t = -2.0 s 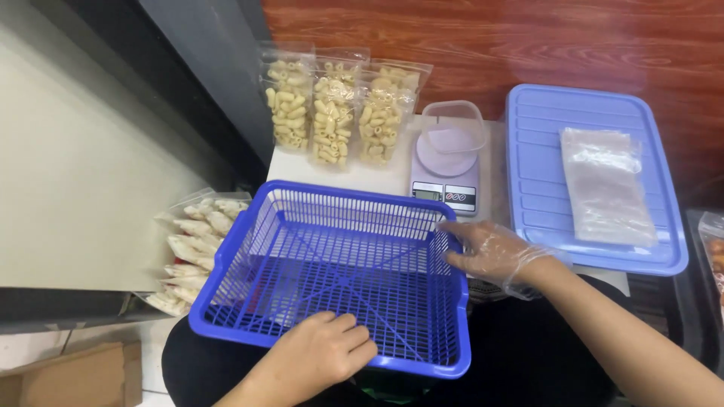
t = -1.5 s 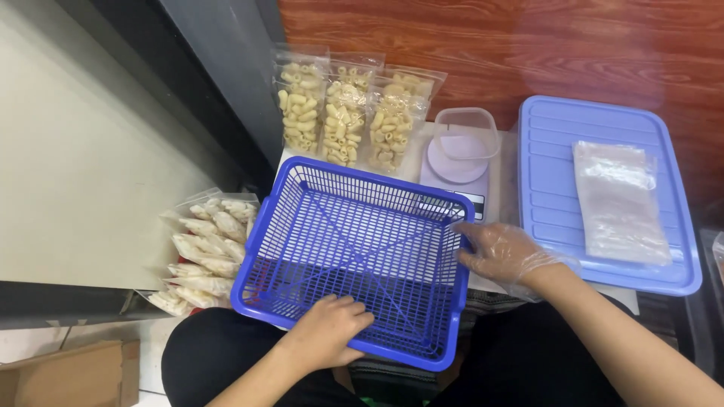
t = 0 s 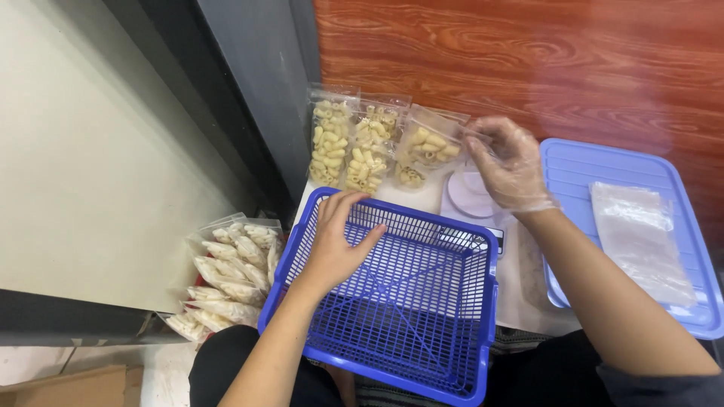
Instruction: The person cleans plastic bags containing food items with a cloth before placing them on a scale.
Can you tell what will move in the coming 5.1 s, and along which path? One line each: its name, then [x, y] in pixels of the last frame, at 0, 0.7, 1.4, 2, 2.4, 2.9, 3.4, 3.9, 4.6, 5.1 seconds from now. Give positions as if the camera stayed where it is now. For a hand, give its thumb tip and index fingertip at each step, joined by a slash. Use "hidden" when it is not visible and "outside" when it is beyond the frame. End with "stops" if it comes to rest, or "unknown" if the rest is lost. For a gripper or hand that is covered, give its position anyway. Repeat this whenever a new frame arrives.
clear bag of macaroni: [427, 147] [441, 243] [451, 245] [444, 254] [421, 232] [426, 248] [429, 268] [429, 233] [435, 256] [431, 254]
left hand: [384, 228]/[370, 195] [433, 259]/[428, 262] [441, 258]/[423, 287] [429, 240]/[428, 256] [423, 238]/[410, 212] [421, 249]/[398, 263] [433, 259]/[426, 263] [416, 276]/[408, 241] [431, 275]/[421, 264] [421, 273]/[418, 249]
right hand: [461, 141]/[463, 128] [434, 261]/[426, 241] [444, 228]/[434, 238] [441, 242]/[434, 239] [427, 213]/[421, 228] [436, 220]/[421, 237] [422, 235]/[421, 230] [452, 201]/[456, 171] [446, 173]/[461, 202] [435, 196]/[445, 214]

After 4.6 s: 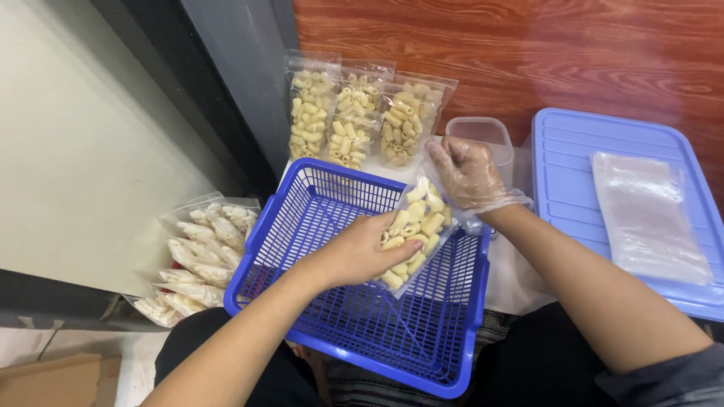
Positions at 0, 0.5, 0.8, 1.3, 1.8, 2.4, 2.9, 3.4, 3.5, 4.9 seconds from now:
clear bag of macaroni: [415, 226] [409, 223] [408, 224] [407, 228] [402, 227] [401, 215] [391, 199] [422, 171] [421, 170] [392, 201]
left hand: [414, 249]/[405, 241] [403, 248]/[401, 223] [400, 241]/[400, 217] [397, 246]/[401, 209] [386, 247]/[392, 216] [400, 243]/[393, 207] [392, 211]/[374, 178] [398, 216]/[385, 240] [398, 216]/[386, 240] unknown
right hand: [432, 143]/[448, 174] [419, 167]/[431, 187] [436, 143]/[442, 171] [422, 171]/[435, 190] [432, 189]/[428, 181] [431, 177]/[437, 188] [461, 152]/[446, 190] [429, 165]/[426, 173] [412, 185]/[411, 183] [395, 208]/[404, 205]

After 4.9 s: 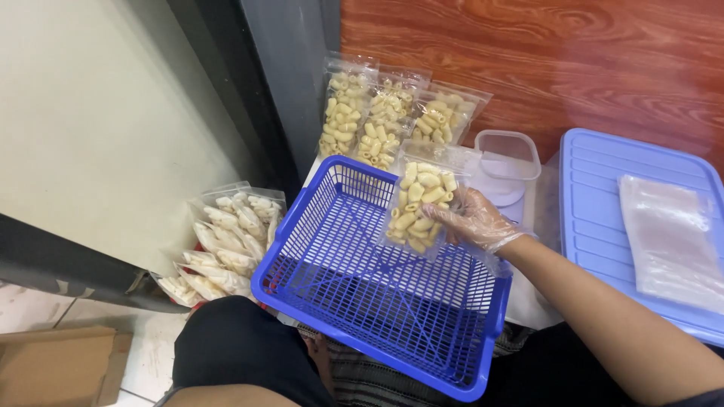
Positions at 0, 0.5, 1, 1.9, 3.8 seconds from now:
clear bag of macaroni: [423, 201] [396, 204] [364, 198] [348, 180] [349, 174]
right hand: [425, 209]/[433, 207] [402, 211]/[411, 211] [369, 202]/[371, 185] [359, 184]/[372, 171] [410, 158]/[413, 132]

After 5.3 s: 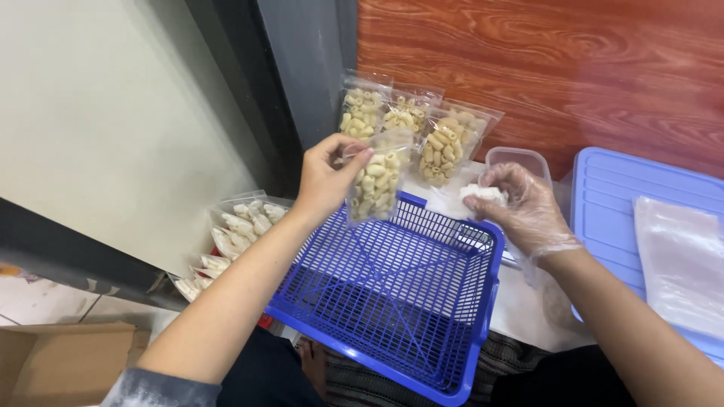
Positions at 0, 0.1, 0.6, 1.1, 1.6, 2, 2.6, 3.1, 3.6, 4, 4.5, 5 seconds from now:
clear bag of macaroni: [378, 177] [409, 197] [451, 228] [424, 265] [435, 258] [437, 259] [442, 264] [438, 267] [433, 259] [427, 242] [428, 250] [431, 256]
small white cloth: [475, 197] [462, 203] [463, 189] [424, 218] [453, 203] [451, 210] [452, 206] [436, 224] [438, 214] [448, 201] [436, 227] [425, 235]
left hand: [377, 157]/[372, 148] [404, 164]/[401, 158] [447, 244]/[433, 192] [416, 235]/[409, 212] [459, 272]/[426, 210] [460, 271]/[437, 200] [458, 275]/[436, 203] [455, 270]/[444, 214] [449, 270]/[445, 217] [437, 256]/[429, 198] [446, 256]/[428, 195] [447, 264]/[431, 199]
right hand: [467, 212]/[482, 191] [459, 207]/[476, 190] [461, 205]/[460, 184] [426, 238]/[424, 231] [443, 216]/[445, 199] [443, 216]/[448, 204] [439, 217]/[444, 205] [436, 231]/[437, 223] [442, 226]/[435, 218] [442, 212]/[442, 202] [432, 231]/[437, 220] [429, 240]/[427, 229]

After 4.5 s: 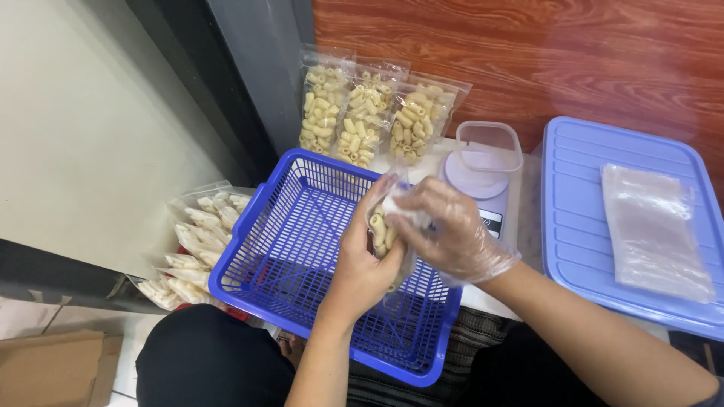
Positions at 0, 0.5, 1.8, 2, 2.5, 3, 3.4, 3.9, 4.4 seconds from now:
clear bag of macaroni: [388, 231] [391, 237] [392, 233] [387, 236] [386, 240] [358, 231] [373, 207] [381, 184] [389, 180]
small white cloth: [396, 206] [384, 215] [403, 166] [379, 206] [384, 217] [384, 207] [399, 185] [394, 190] [358, 237]
left hand: [406, 236]/[384, 172] [409, 244]/[387, 176] [408, 244]/[388, 178] [406, 244]/[383, 177] [406, 240]/[384, 176] [368, 215]/[317, 184] [383, 222]/[373, 191] [398, 258]/[374, 188] [392, 238]/[373, 198]
right hand: [392, 210]/[397, 198] [389, 220]/[386, 209] [399, 185]/[400, 176] [382, 212]/[383, 203] [388, 218]/[387, 209] [384, 221]/[383, 204] [395, 202]/[398, 183] [390, 202]/[389, 188] [373, 229]/[365, 223]

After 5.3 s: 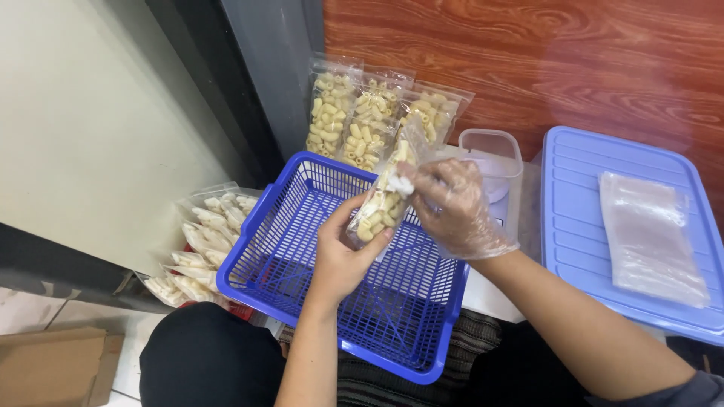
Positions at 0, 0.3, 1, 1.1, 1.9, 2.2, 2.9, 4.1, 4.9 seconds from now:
clear bag of macaroni: [387, 192] [386, 181] [366, 166] [364, 166] [384, 186] [398, 192] [391, 194] [390, 192] [381, 186]
small white cloth: [399, 182] [405, 169] [353, 242] [356, 232] [409, 169] [426, 144] [414, 151] [413, 153] hidden
left hand: [395, 233]/[376, 194] [361, 205]/[367, 199] [321, 196]/[329, 169] [321, 197]/[331, 172] [345, 202]/[366, 194] [364, 204]/[383, 198] [392, 220]/[379, 191] [398, 218]/[373, 172] [326, 201]/[363, 174]
right hand: [411, 182]/[406, 179] [411, 177]/[404, 171] [371, 236]/[360, 232] [374, 231]/[364, 229] [410, 180]/[416, 172] [433, 158]/[428, 143] [425, 166]/[417, 153] [424, 170]/[412, 167] [388, 214]/[370, 210]

